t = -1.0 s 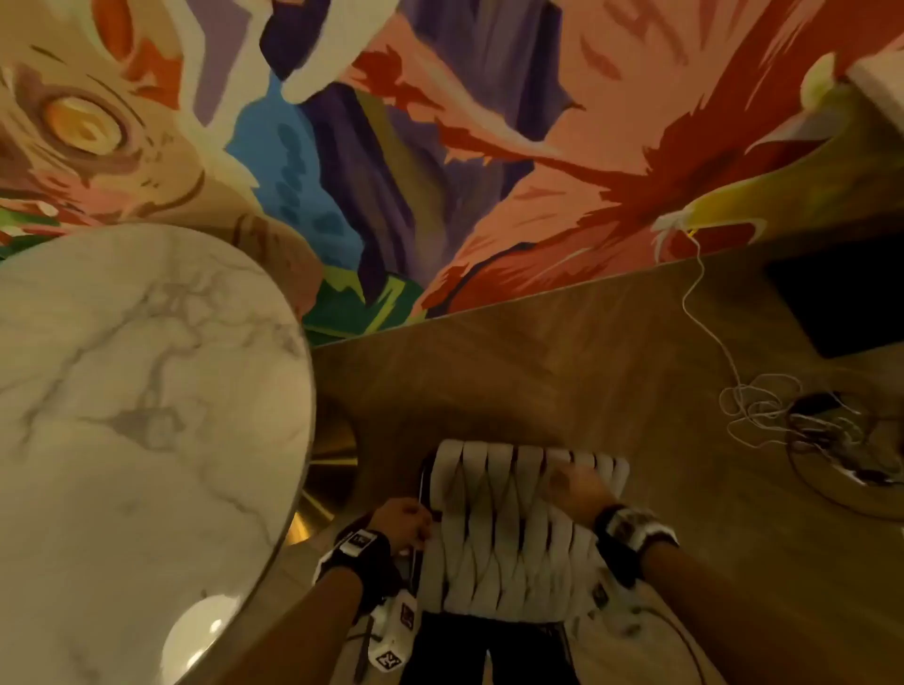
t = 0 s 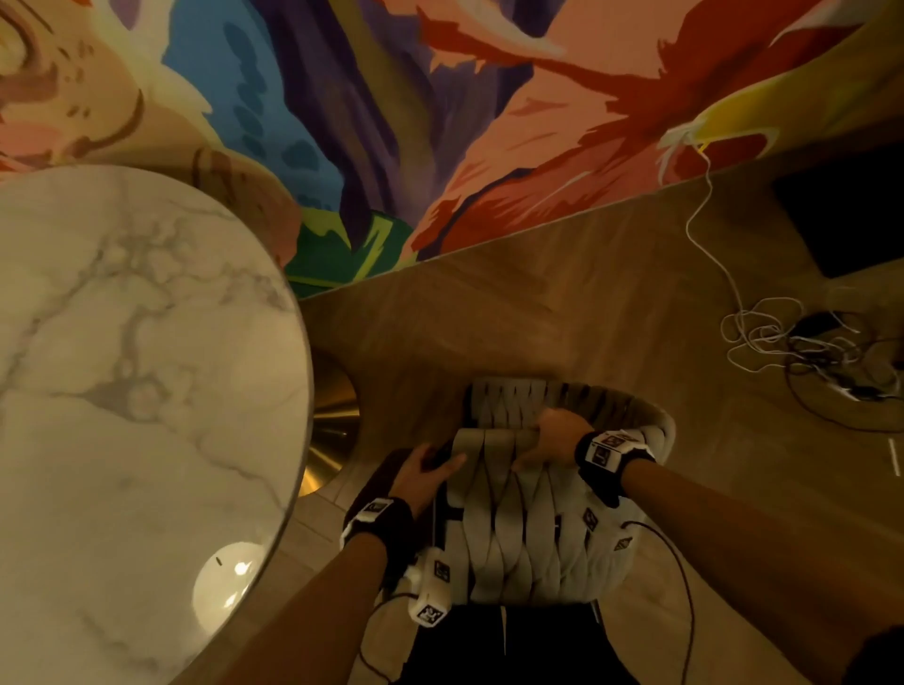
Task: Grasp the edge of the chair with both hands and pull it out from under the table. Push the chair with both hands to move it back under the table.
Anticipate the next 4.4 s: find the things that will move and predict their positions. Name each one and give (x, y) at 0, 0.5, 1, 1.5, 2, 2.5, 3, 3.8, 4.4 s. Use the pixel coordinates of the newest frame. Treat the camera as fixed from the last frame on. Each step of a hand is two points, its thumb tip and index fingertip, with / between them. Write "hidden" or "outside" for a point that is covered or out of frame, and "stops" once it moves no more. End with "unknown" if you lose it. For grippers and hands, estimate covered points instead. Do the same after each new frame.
woven-back chair with grey seat: (516, 487) (576, 427) (566, 447) (557, 532) (550, 573) (555, 575) (521, 437) (474, 349) (440, 309)
left hand: (467, 456)/(442, 449) (538, 439)/(507, 459) (500, 649)/(502, 607) outside outside outside (378, 658)/(391, 658) (312, 618)/(321, 624) (316, 614)/(327, 619)
right hand: (509, 468)/(535, 450) (573, 486)/(609, 465) (567, 648)/(576, 603) (725, 667)/(748, 658) outside outside (688, 523)/(663, 517) (617, 519)/(609, 450) (550, 451)/(571, 395)

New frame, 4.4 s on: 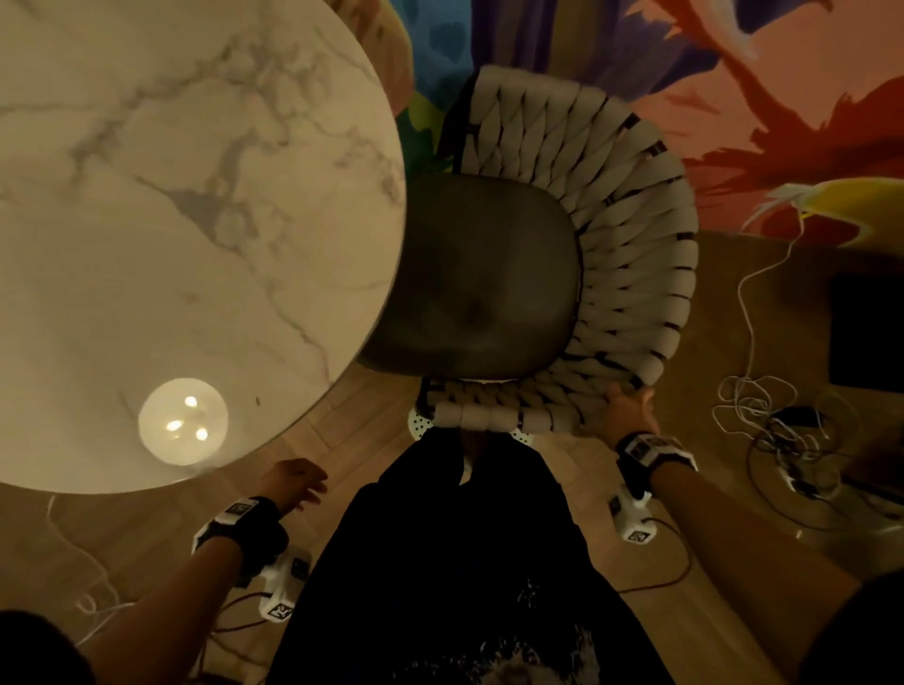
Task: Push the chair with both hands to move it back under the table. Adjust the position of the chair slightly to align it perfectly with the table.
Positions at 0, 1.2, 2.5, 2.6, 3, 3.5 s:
left hand: (317, 475)/(324, 483) (480, 413)/(476, 409) (448, 396)/(432, 395) (445, 395)/(431, 394) (437, 401)/(426, 399) (431, 420)/(420, 405)
right hand: (570, 429)/(604, 390) (678, 433)/(678, 444) (645, 283)/(666, 283) (646, 284)/(665, 282) (641, 292)/(662, 286) (653, 305)/(657, 300)

